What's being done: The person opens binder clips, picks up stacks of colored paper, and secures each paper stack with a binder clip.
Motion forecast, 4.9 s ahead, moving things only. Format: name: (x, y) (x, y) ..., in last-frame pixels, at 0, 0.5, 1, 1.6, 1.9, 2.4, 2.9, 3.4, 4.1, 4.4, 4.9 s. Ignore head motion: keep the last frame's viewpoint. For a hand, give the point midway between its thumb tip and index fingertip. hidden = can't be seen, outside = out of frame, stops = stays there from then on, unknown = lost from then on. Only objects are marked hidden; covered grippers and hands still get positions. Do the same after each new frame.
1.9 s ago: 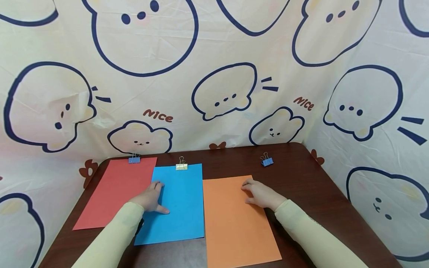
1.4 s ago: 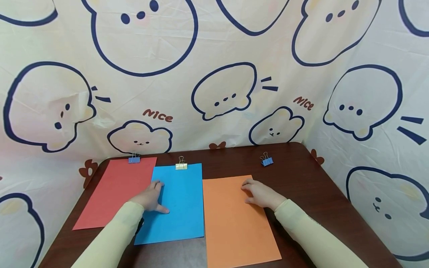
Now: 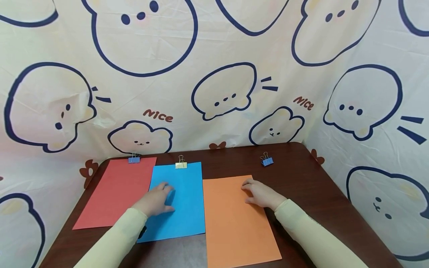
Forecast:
blue paper stack with yellow clip: (175, 200) (175, 200) (175, 200) (175, 194) (175, 191) (174, 187) stops
left hand: (169, 199) (176, 212) (177, 214) (176, 209) (176, 205) (176, 200) (176, 197) (175, 197) (176, 198) (175, 198) (186, 203)

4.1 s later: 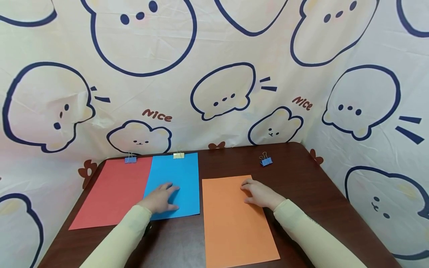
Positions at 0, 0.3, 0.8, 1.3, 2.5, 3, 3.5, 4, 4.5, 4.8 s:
left hand: (175, 198) (174, 198) (185, 203) (204, 215) (209, 225) stops
right hand: (238, 196) (238, 196) (238, 196) (238, 196) (238, 197) (238, 197) (238, 197) (241, 196) (249, 178) (251, 168)

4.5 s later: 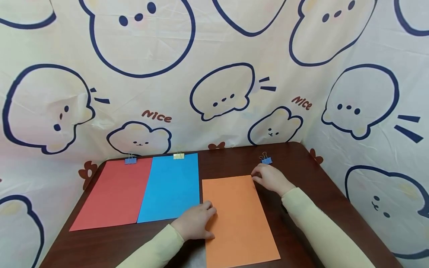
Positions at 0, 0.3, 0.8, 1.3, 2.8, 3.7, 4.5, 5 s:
blue binder clip: (266, 161) (266, 161) (266, 161) (263, 162) (261, 161) (263, 162) (260, 163) (255, 166)
right hand: (249, 178) (251, 168) (258, 158) (258, 154) (258, 154) (260, 155) (258, 159) (254, 163)

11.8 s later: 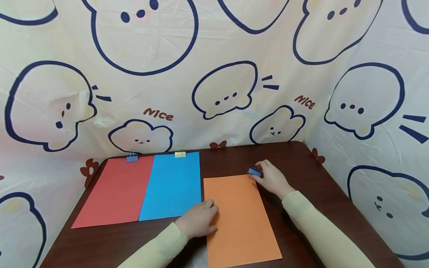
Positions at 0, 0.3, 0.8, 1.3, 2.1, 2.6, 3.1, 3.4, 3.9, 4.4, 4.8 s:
left hand: (213, 222) (213, 219) (211, 203) (209, 192) (206, 184) stops

